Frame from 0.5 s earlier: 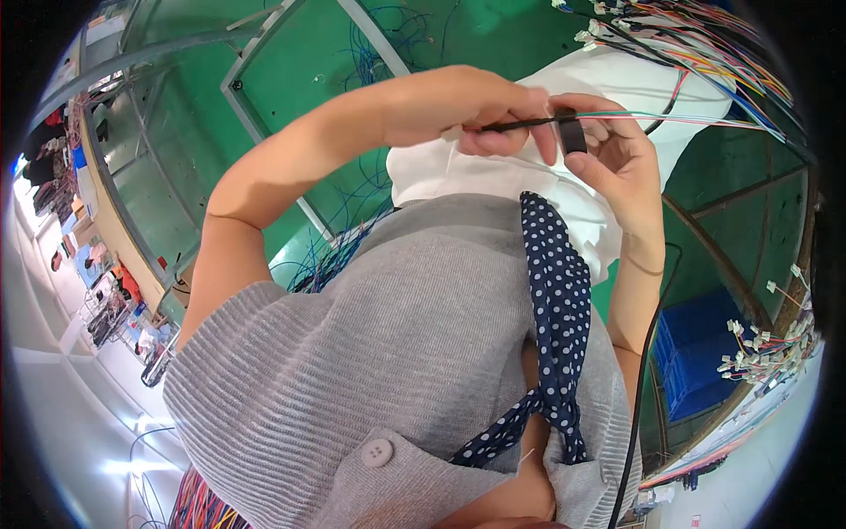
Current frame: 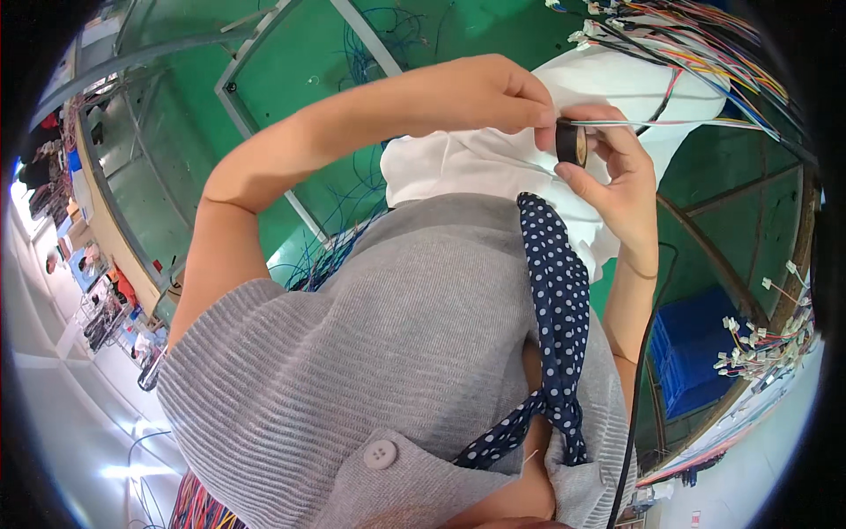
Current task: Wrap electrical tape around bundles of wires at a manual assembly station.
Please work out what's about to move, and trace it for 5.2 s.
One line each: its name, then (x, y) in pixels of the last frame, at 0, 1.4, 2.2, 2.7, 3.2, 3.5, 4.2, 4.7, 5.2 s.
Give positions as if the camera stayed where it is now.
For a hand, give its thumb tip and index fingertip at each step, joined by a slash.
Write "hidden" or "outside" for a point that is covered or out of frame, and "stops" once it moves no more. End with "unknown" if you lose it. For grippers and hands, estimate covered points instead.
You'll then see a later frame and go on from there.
black electrical tape roll: (570, 143) hidden (690, 151) (635, 185) (588, 134) (606, 146) (562, 60) (560, 54) (551, 36)
red and yellow wire bundle: hidden (728, 134) (656, 129) (649, 118) (656, 100) (644, 44) (615, 51) (630, 81) (632, 68)
pale blue and pink wire bundle: (627, 123) (686, 66) stops
left hand: (550, 135)/(539, 155) (540, 59)/(568, 5) (581, 131)/(581, 111) (533, 111)/(536, 106) (535, 61)/(546, 33) (505, 6)/(519, 16) (535, 42)/(536, 44) (551, 57)/(550, 69) (541, 67)/(539, 74)
right hand: (567, 172)/(571, 118) (703, 163)/(686, 168) (733, 132)/(704, 127) (674, 165)/(634, 152) (562, 107)/(574, 102) (601, 150)/(597, 115) (553, 90)/(561, 24) (562, 102)/(568, 57) (601, 105)/(585, 13)

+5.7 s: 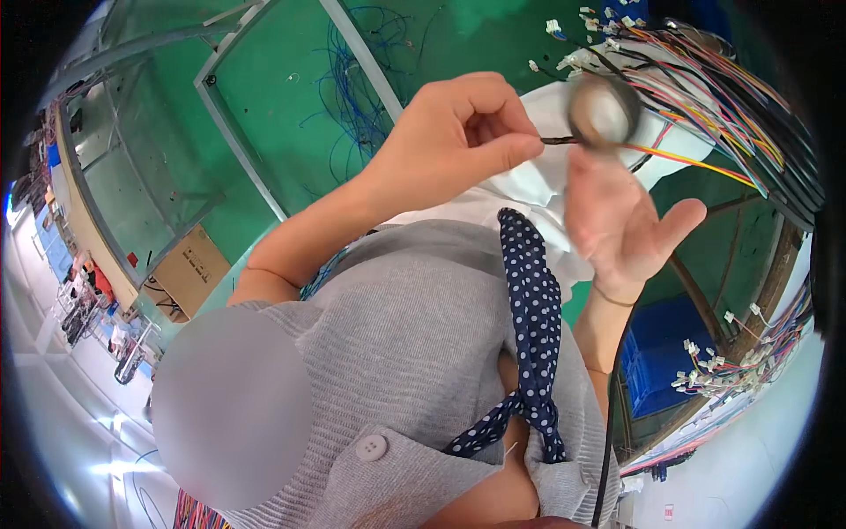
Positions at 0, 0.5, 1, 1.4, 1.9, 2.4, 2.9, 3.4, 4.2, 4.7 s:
black electrical tape roll: (603, 111) (580, 171) (587, 156) (633, 169) (600, 170) (602, 221) (596, 164) (609, 260) (700, 293) (686, 288)
red and yellow wire bundle: (640, 149) (640, 178) (637, 190) (672, 184) (635, 200) (635, 192) (635, 174) (639, 251) (639, 185) (639, 185)
left hand: (536, 147)/(525, 145) (536, 179)/(525, 178) (532, 203)/(518, 198) (520, 193)/(510, 189) (519, 202)/(510, 195) (512, 191)/(502, 187) (515, 209)/(509, 202) (519, 226)/(513, 217) (565, 38)/(579, 35) (587, 75)/(587, 73)
right hand: (694, 204)/(578, 138) (559, 203)/(570, 150) (631, 214)/(623, 120) (700, 221)/(611, 193) (586, 221)/(612, 134) (674, 215)/(632, 163) (588, 216)/(602, 178) (580, 249)/(583, 239) (732, 299)/(718, 288) (718, 293)/(705, 280)

